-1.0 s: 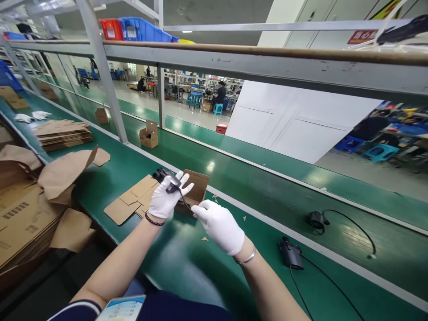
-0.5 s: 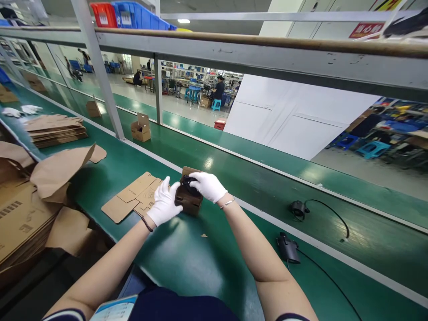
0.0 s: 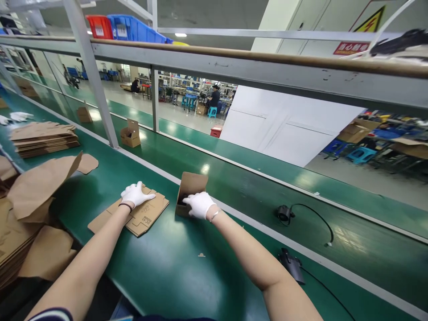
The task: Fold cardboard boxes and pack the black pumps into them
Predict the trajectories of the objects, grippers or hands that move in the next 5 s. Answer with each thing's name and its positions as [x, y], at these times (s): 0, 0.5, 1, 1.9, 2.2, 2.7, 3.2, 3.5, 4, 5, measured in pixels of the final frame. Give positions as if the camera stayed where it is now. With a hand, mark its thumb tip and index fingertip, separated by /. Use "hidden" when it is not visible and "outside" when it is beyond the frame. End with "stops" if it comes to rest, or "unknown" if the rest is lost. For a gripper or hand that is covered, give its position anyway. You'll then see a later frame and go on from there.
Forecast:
black pump with cable: [187, 200] [207, 175] [207, 175] [207, 175] [207, 175] [207, 175] [207, 175] [207, 175] [207, 175] hidden
black pump with cable: [284, 213] [284, 213] [284, 213] [284, 213] [284, 213] [223, 185] [220, 198] [215, 215] [190, 212] [177, 208]
brown cardboard box: [191, 193] [183, 156] stops
brown cardboard box: [137, 210] [164, 196] [211, 244] [189, 196] [196, 217] [185, 203] stops
left hand: [155, 192]/[142, 183] [160, 166]/[158, 169] [177, 193]/[171, 176] [168, 186]/[175, 177] [185, 206]/[184, 189] [195, 217]/[197, 199] [216, 184]/[219, 183] [212, 201]/[213, 197] [195, 208]/[194, 192] [188, 216]/[176, 189]
right hand: [190, 210]/[187, 202] [177, 185]/[185, 171] [212, 206]/[198, 191] [222, 193]/[222, 183] [208, 200]/[206, 202] [215, 180]/[220, 176] [221, 208]/[212, 191] [241, 221]/[234, 215] [207, 219]/[204, 219] [190, 222]/[184, 207]

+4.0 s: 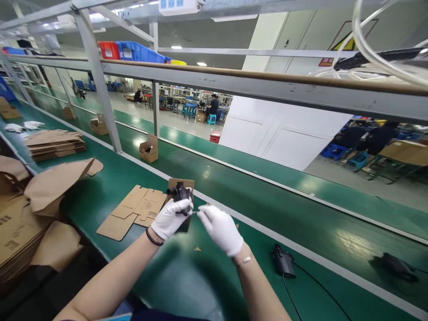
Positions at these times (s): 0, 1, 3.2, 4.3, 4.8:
black pump with cable: [182, 198] [171, 195] [185, 154] stops
brown cardboard box: [139, 206] [139, 206] [188, 206] [180, 186] [183, 205]
left hand: [189, 199]/[189, 187] [183, 207]/[173, 185] [175, 184]/[184, 177] [163, 184]/[169, 176] [174, 195]/[174, 187]
right hand: [200, 210]/[198, 212] [184, 212]/[180, 200] [203, 195]/[201, 181] [215, 191]/[215, 182] [204, 191]/[209, 195]

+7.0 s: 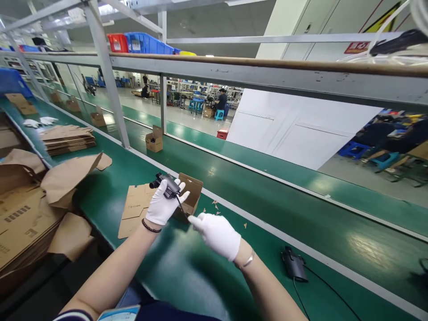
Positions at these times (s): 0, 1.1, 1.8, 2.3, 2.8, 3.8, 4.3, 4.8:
black pump with cable: [167, 185] [180, 204] hidden hidden hidden hidden hidden hidden
black pump with cable: outside outside outside outside outside outside outside [261, 194]
brown cardboard box: [188, 195] [188, 196] [223, 165] [187, 149] stops
brown cardboard box: [136, 208] [136, 208] [157, 204] [178, 208] [181, 213] [193, 219] [186, 193] [180, 200]
left hand: [171, 179]/[174, 176] [178, 211]/[179, 204] [163, 184]/[156, 184] [175, 175]/[176, 171] [186, 180]/[181, 183] [192, 214]/[194, 205] [168, 187]/[166, 177] [171, 189]/[168, 180]
right hand: [200, 221]/[192, 219] [180, 203]/[181, 204] [214, 178]/[214, 172] [192, 181]/[190, 179] unknown

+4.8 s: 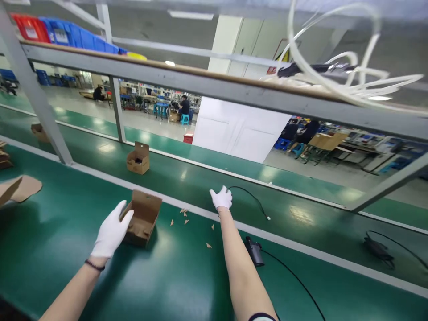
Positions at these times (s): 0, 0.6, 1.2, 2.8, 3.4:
black pump with cable: [223, 193] [203, 193] [154, 210] [147, 259] [127, 234]
brown cardboard box: [141, 218] [133, 217] stops
left hand: [128, 209]/[124, 198] [193, 204]/[186, 192] [169, 214]/[161, 190] unknown
right hand: [209, 189]/[218, 188] [200, 194]/[205, 185] [176, 228]/[171, 221] [157, 213]/[156, 211] [147, 226]/[142, 210]

